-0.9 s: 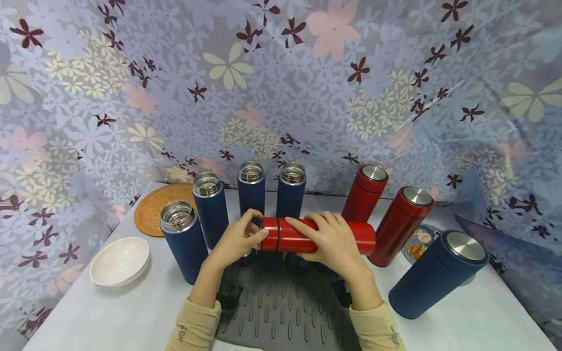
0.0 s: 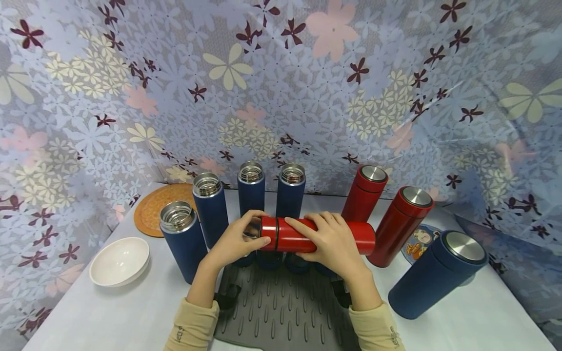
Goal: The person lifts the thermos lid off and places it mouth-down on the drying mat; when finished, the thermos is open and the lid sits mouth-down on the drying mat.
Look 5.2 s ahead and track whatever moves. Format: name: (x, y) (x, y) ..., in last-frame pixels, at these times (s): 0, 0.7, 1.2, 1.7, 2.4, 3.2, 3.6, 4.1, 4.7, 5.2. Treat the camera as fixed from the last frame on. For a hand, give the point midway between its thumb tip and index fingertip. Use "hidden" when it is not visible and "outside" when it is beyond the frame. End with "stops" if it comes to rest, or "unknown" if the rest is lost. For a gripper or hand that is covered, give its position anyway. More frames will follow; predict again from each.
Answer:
glossy red thermos body: (326, 237) (326, 237) (325, 238) (328, 238) (326, 236) (325, 232) (328, 224) (336, 219) (345, 210) (340, 209)
red lid with steel top: (268, 234) (269, 233) (267, 234) (270, 233) (266, 233) (253, 228) (259, 226) (254, 257) (240, 282) (238, 285)
left hand: (278, 226) (277, 229) (275, 217) (278, 232) (274, 223) (263, 218) (269, 219) (266, 253) (253, 280) (250, 284)
right hand: (299, 236) (299, 236) (298, 237) (301, 236) (299, 235) (301, 231) (312, 218) (323, 210) (347, 200) (348, 198)

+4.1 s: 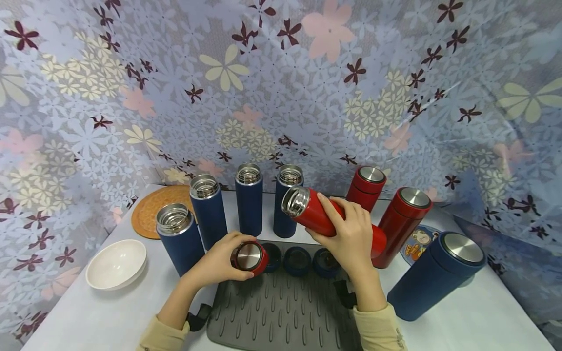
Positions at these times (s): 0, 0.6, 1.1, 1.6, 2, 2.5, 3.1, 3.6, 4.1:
glossy red thermos body: (334, 220) (342, 211) (337, 211) (326, 206) (319, 206) (319, 204) stops
red lid with steel top: (251, 258) (238, 284) stops
matte red thermos body: (362, 198) (362, 198) (362, 198) (362, 198) (362, 198) (362, 198) (362, 198) (362, 198) (354, 207)
left hand: (264, 255) (250, 282) (248, 286) (248, 287) (247, 287) (248, 286) (256, 265) (271, 238) (268, 235)
right hand: (320, 211) (344, 201) (345, 199) (334, 193) (331, 191) (334, 188) (359, 196) (369, 197) (368, 199)

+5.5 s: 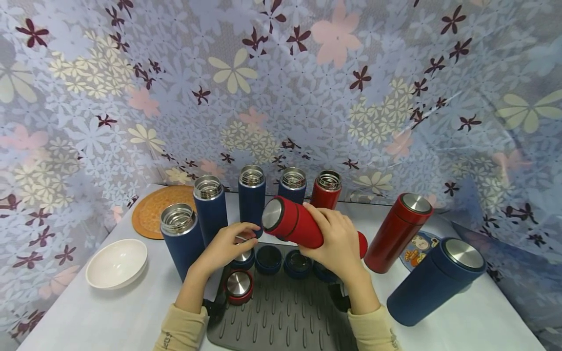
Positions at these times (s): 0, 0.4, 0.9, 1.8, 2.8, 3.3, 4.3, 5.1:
matte red thermos body: (326, 233) (323, 240) (315, 245) (309, 243) (316, 243) (318, 241) (319, 241) (322, 240)
matte red lid with steel top: (279, 216) (266, 230) (259, 237) (252, 243) (259, 242) (259, 240) (259, 240) (262, 237)
left hand: (267, 233) (266, 216) (273, 223) (265, 227) (270, 242) (269, 232) (270, 236) (272, 236)
right hand: (309, 223) (299, 233) (292, 239) (287, 242) (294, 242) (293, 241) stops

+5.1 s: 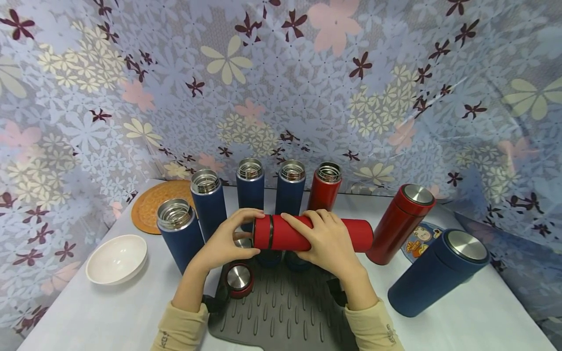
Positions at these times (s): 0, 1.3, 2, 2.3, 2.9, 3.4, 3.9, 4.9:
matte red thermos body: (321, 234) (321, 234) (331, 223) (334, 208) (364, 206) (372, 206) (359, 205) (358, 208)
matte red lid with steel top: (261, 232) (258, 232) (257, 236) (269, 266) (273, 287) stops
left hand: (271, 231) (268, 227) (270, 230) (282, 261) (286, 285) stops
right hand: (296, 232) (296, 233) (315, 215) (335, 199) (370, 194) (380, 191) (367, 194) (370, 200)

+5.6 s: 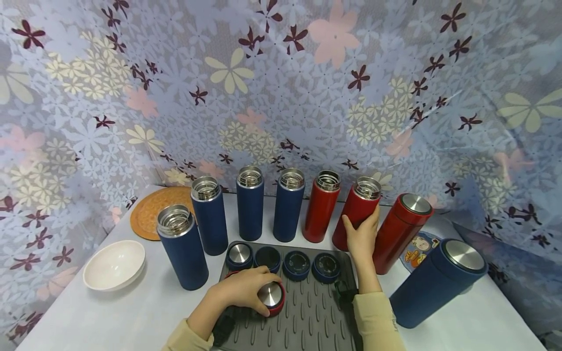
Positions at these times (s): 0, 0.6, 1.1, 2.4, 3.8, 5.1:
glossy red thermos body: (397, 237) (397, 237) (395, 237) (385, 224) (329, 258) (330, 250)
red lid with steel top: (414, 209) (414, 209) (413, 209) (395, 194) (274, 246) (272, 245)
left hand: (283, 296) (283, 296) (283, 297) (280, 247) (287, 241) (282, 245)
right hand: (368, 208) (379, 201) (415, 211) (393, 201) (296, 249) (294, 245)

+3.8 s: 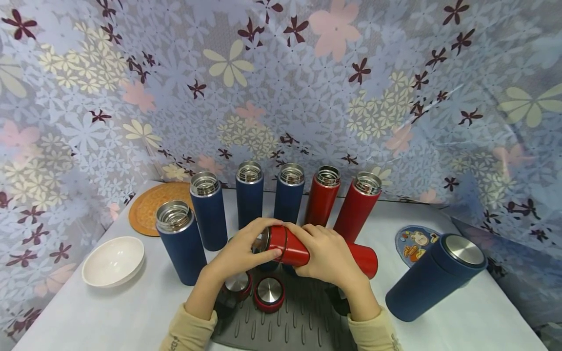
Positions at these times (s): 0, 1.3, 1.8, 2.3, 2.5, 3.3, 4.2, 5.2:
glossy red thermos body: (330, 253) (331, 246) (328, 246) (329, 245) (330, 245) (331, 244) (330, 244) (335, 225)
red lid with steel top: (274, 242) (272, 241) (269, 244) (270, 243) (270, 241) (272, 240) (269, 241) (262, 237)
left hand: (288, 237) (282, 241) (279, 229) (280, 240) (280, 237) (280, 238) (280, 239) (274, 228)
right hand: (297, 245) (294, 241) (291, 243) (293, 241) (293, 241) (295, 240) (294, 240) (326, 211)

